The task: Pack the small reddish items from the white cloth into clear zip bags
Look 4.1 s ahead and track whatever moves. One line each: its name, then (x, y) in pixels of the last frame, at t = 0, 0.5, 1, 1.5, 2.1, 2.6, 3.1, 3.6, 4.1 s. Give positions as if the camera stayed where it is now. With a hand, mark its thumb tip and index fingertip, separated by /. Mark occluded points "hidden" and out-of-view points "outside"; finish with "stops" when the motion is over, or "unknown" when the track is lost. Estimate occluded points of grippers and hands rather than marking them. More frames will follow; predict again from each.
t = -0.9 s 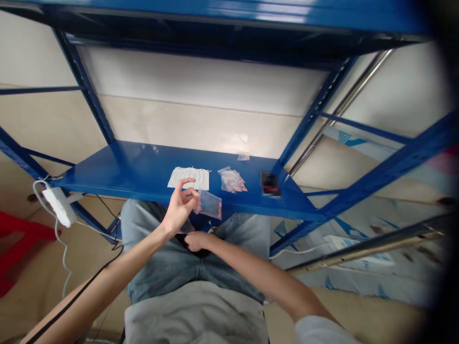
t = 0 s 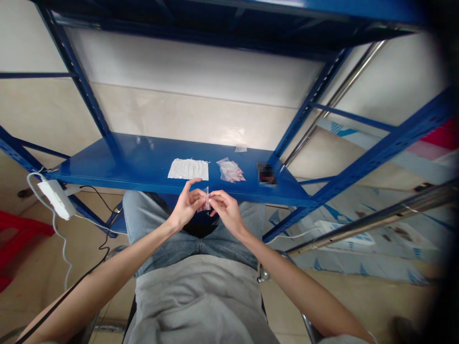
small clear zip bag: (207, 199) (202, 204) (202, 208) (205, 206) (210, 202) (205, 214) (206, 217) (204, 207) (206, 214)
left hand: (209, 197)/(202, 181) (208, 204)/(200, 187) (208, 204)/(201, 182) (208, 206)/(203, 200) (208, 205)/(210, 206) (209, 208)/(207, 218) (205, 214)/(203, 221) (204, 216)/(204, 220) (204, 223)/(203, 228)
right hand: (210, 200)/(209, 196) (204, 208)/(202, 205) (203, 210)/(201, 208) (207, 207)/(204, 209) (207, 205)/(206, 207) (203, 213)/(206, 215) (204, 216)/(205, 218) (208, 215)/(209, 204) (209, 216)/(205, 214)

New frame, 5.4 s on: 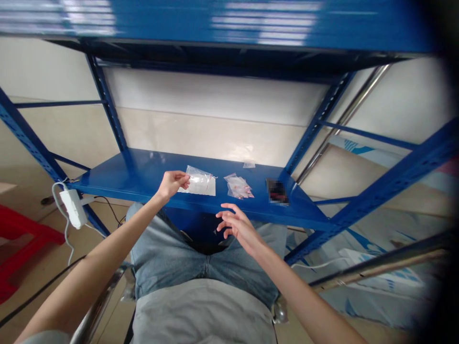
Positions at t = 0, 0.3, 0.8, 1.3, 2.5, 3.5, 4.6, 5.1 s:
small clear zip bag: (199, 178) (197, 169) (199, 170) (197, 167) (190, 168) (190, 168) (188, 152) (193, 166)
left hand: (191, 176)/(190, 178) (194, 166)/(195, 168) (196, 166)/(199, 168) (192, 162)/(194, 165) (188, 167)/(185, 168) (183, 163)/(186, 166) (180, 151)/(182, 150) (184, 163)/(191, 161)
right hand: (223, 215)/(223, 206) (221, 221)/(219, 212) (216, 225)/(214, 222) (214, 226)/(213, 227) (211, 234)/(209, 235) (211, 236)/(209, 237) (225, 164)/(221, 162) (232, 170)/(226, 168)

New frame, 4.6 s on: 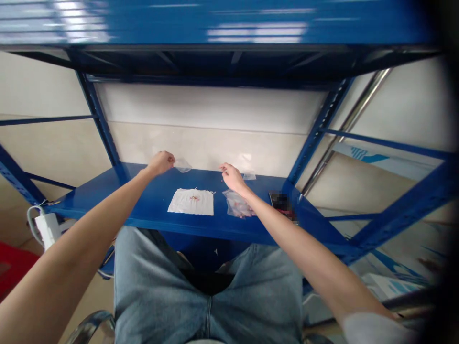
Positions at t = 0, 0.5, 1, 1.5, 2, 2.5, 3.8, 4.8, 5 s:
small clear zip bag: (182, 165) (188, 180) (189, 180) (188, 178) (182, 180) stops
small clear zip bag: hidden hidden hidden hidden hidden (233, 197) (202, 252) (198, 254) (201, 259)
left hand: (172, 165)/(175, 165) (177, 178)/(185, 175) (184, 177)/(189, 181) (187, 173)/(191, 171) (194, 199)/(203, 198) (225, 274)/(226, 282) (200, 248)/(198, 257) (203, 251)/(200, 257) (203, 255)/(202, 260)
right hand: (222, 179)/(217, 176) (231, 183)/(224, 181) (223, 178)/(220, 178) (199, 191)/(198, 191) (195, 197)/(196, 198) (232, 195)/(232, 193) (214, 249)/(202, 244) (203, 258)/(198, 253) (204, 256)/(200, 253)

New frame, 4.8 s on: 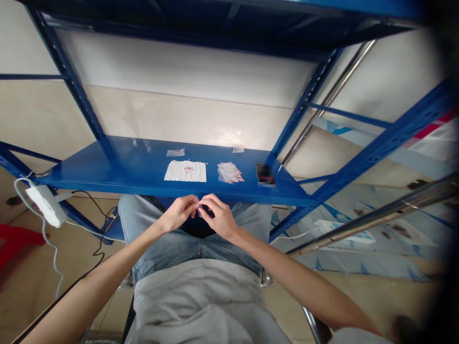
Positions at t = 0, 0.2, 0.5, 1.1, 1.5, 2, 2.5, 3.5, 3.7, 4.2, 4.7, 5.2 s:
small clear zip bag: (197, 207) (200, 211) (201, 211) (200, 208) (198, 210) (200, 212) (206, 212) (206, 203) (205, 202) (178, 146) (179, 154) (179, 154)
left hand: (201, 205)/(198, 210) (201, 207)/(200, 211) (202, 207)/(202, 211) (202, 206)/(200, 211) (203, 208)/(201, 213) (197, 212)/(194, 217) (201, 221)/(200, 227) (200, 205)/(201, 205) (195, 199)/(196, 198) (174, 143)/(177, 144) (174, 153)/(177, 155) (175, 156)/(178, 156)
right hand: (201, 210)/(197, 207) (202, 208)/(199, 207) (204, 206)/(200, 208) (203, 208)/(201, 207) (202, 209)/(199, 212) (207, 210)/(207, 214) (214, 217)/(208, 206) (209, 213)/(208, 188) (212, 209)/(211, 185) (216, 202)/(215, 192) (209, 206)/(207, 200) (206, 209)/(206, 208)

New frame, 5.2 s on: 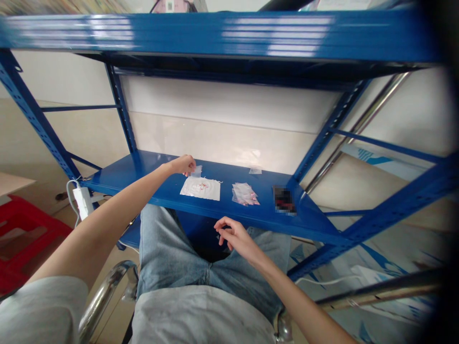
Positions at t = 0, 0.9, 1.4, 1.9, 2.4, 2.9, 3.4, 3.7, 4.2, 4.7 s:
small clear zip bag: (196, 171) (195, 168) (194, 164) (185, 171) stops
small clear zip bag: hidden hidden hidden (242, 191) (219, 213) (210, 222) (206, 227) (211, 232) (210, 236) (213, 238)
left hand: (192, 173)/(195, 173) (193, 165)/(195, 166) (192, 158)/(190, 160) (203, 181)/(206, 174) (206, 214)/(213, 222) (207, 218)/(208, 227) (206, 224)/(207, 228) (210, 234)/(211, 231) (212, 229)/(212, 234) (217, 237)/(215, 242)
right hand: (216, 229)/(216, 228) (217, 231)/(215, 234) (220, 229)/(216, 233) (246, 193)/(246, 190) (225, 223)/(218, 218) (215, 230)/(212, 233) (210, 236)/(209, 237) (216, 228)/(216, 227) (211, 233)/(210, 229) (214, 233)/(211, 238)

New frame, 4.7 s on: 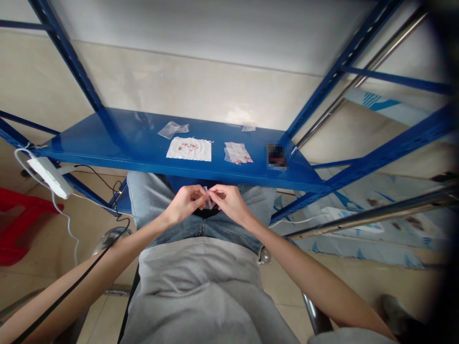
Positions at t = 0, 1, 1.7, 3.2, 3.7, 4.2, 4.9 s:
small clear zip bag: (208, 198) (206, 200) (197, 196) (183, 135) (204, 127) (192, 128) (197, 131)
left hand: (212, 196)/(210, 201) (205, 204)/(206, 208) (204, 205)/(203, 209) (175, 142)/(175, 146) (194, 124)/(197, 128) (182, 124)/(186, 128) (190, 128)/(193, 131)
right hand: (208, 192)/(206, 198) (210, 200)/(209, 202) (208, 202)/(208, 191) (235, 176)/(235, 168) (241, 173)/(240, 173) (238, 176)/(236, 176) (232, 182)/(229, 184)

